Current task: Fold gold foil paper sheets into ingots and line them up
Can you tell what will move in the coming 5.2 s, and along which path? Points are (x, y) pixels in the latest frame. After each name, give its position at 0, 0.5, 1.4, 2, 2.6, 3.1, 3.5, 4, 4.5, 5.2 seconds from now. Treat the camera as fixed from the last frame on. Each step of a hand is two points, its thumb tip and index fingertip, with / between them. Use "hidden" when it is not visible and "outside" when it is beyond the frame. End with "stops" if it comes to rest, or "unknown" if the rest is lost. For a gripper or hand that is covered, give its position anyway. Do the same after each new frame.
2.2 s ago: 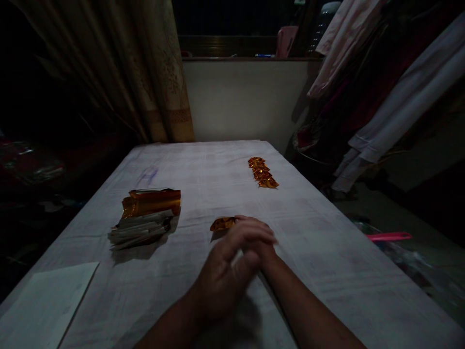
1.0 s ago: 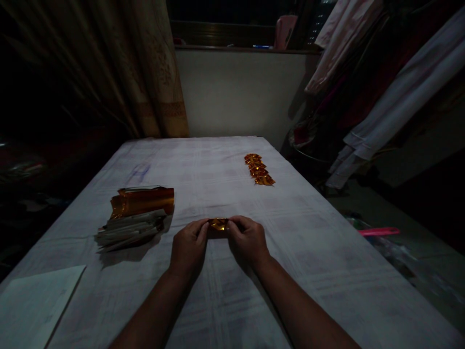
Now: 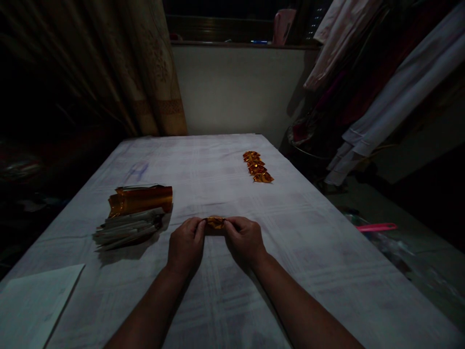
folded gold foil ingot: (215, 222) (215, 222) (214, 217) (240, 193) (233, 153) stops
left hand: (202, 221)/(204, 226) (202, 222)/(205, 227) (202, 221)/(204, 219) (200, 219)/(203, 220) (189, 212)/(191, 216) (189, 215)/(192, 219) stops
right hand: (227, 222)/(219, 223) (227, 222)/(220, 224) (232, 221)/(229, 223) (256, 196)/(253, 200) (246, 155)/(245, 155) (247, 153)/(246, 156) (230, 163)/(231, 162) (229, 163)/(233, 163) (230, 163)/(232, 161) (221, 181)/(218, 177)

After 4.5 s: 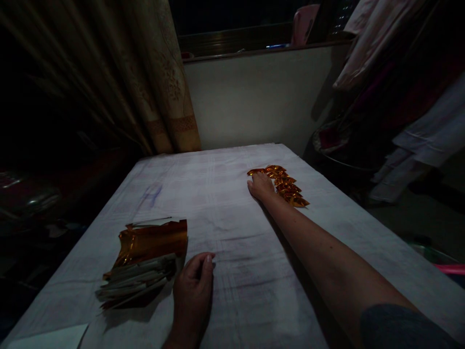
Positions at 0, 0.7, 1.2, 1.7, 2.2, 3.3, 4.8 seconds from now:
gold foil paper sheet: hidden hidden hidden hidden hidden (238, 258) (246, 268)
right hand: (250, 181)/(252, 178) (242, 204)/(238, 199) unknown

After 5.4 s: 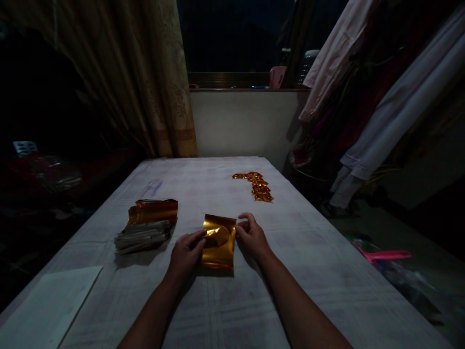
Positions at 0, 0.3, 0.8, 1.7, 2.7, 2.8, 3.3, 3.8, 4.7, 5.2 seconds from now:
gold foil paper sheet: (219, 242) (214, 236) (215, 239) (211, 251) (215, 272) (215, 273) (216, 279) (213, 277) (214, 265) (213, 265)
left hand: (204, 240)/(205, 232) (201, 236)/(200, 229) (202, 238)/(202, 233) (202, 270)/(210, 262) (208, 266)/(211, 257) (208, 267)/(212, 260) (208, 270)/(211, 260) (206, 264)/(204, 269) (200, 259)/(197, 264) (199, 257)/(196, 263)
right hand: (236, 226)/(237, 220) (227, 237)/(225, 232) (227, 233)/(224, 228) (228, 259)/(221, 256) (224, 264)/(221, 258) (224, 266)/(221, 259) (225, 271)/(222, 263) (221, 260)/(220, 245) (225, 254)/(229, 256) (224, 254)/(228, 257)

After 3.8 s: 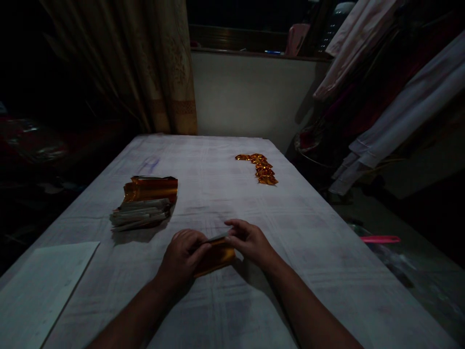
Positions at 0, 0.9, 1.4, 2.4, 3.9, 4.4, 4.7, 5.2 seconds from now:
gold foil paper sheet: (215, 255) (216, 244) stops
left hand: (208, 242)/(206, 247) (202, 238)/(198, 242) (201, 236)/(198, 242) (199, 233)/(198, 238) (206, 243)/(205, 236) (208, 248)/(204, 237) stops
right hand: (224, 239)/(221, 225) (228, 234)/(231, 236) (227, 234)/(230, 237) (227, 231)/(225, 235) (218, 244)/(221, 241) (219, 255)/(222, 243) (228, 254)/(226, 244) (232, 250)/(224, 230)

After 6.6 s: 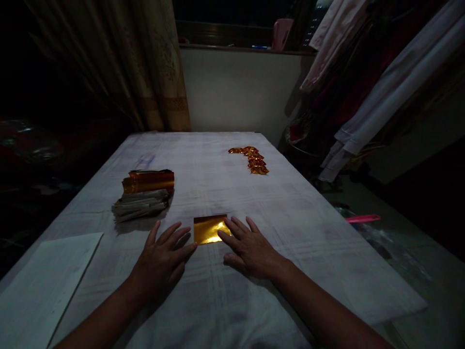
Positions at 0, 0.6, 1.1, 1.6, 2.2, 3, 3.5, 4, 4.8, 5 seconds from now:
left hand: (177, 258)/(196, 247) (206, 234)/(212, 223) (205, 232)/(211, 217) (205, 232)/(210, 219) (211, 261)/(217, 232) (208, 233)/(209, 216) (207, 233)/(208, 216) (204, 232)/(205, 215) (217, 251)/(219, 227) (208, 244)/(209, 224)

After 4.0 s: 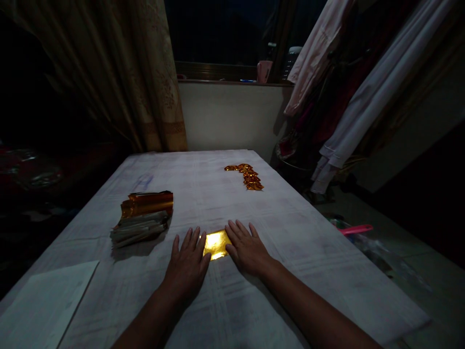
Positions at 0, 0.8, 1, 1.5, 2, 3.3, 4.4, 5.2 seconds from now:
left hand: (204, 253)/(205, 235) (218, 274)/(219, 247) (209, 266)/(208, 244) (211, 253)/(215, 236) (207, 254)/(210, 236) (208, 254)/(210, 236) (212, 271)/(220, 251) (206, 257)/(207, 262)
right hand: (225, 245)/(224, 228) (226, 244)/(225, 228) (227, 244)/(225, 228) (227, 245)/(225, 228) (213, 258)/(210, 236) (231, 272)/(230, 245) (217, 257)/(217, 235) (218, 261)/(217, 236)

